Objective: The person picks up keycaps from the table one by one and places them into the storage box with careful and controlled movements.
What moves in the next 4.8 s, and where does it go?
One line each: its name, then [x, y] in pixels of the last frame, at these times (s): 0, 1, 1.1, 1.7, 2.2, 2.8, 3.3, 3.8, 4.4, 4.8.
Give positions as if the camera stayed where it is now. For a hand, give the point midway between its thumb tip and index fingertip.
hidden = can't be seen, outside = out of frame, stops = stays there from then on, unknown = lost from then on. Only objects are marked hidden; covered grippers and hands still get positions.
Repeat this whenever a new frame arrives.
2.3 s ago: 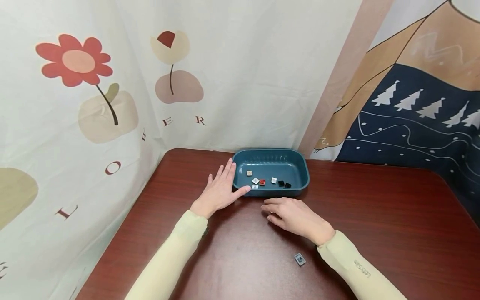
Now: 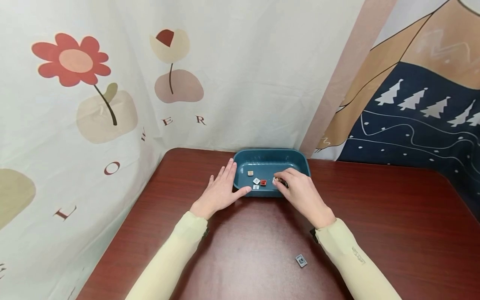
gray keycap: [301, 261] [301, 261] [301, 261] [301, 261] [301, 261] [301, 261] [302, 262] [301, 251] [299, 218] [296, 200]
right hand: [267, 181] [263, 181] [263, 181] [269, 195] [278, 227] [286, 263] [293, 266] [292, 254] [290, 219] [288, 201]

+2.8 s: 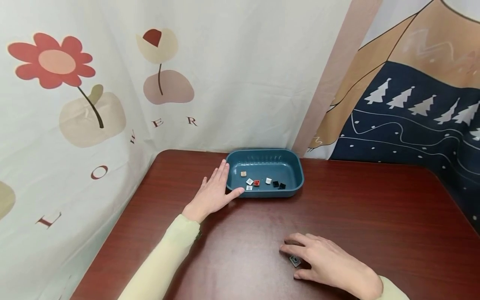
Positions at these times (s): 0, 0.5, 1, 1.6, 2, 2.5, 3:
gray keycap: [295, 261] [296, 262] [294, 251] [292, 218] [288, 200] [284, 183] [275, 174]
right hand: [280, 264] [287, 267] [285, 255] [283, 220] [281, 202] [275, 185] [267, 176]

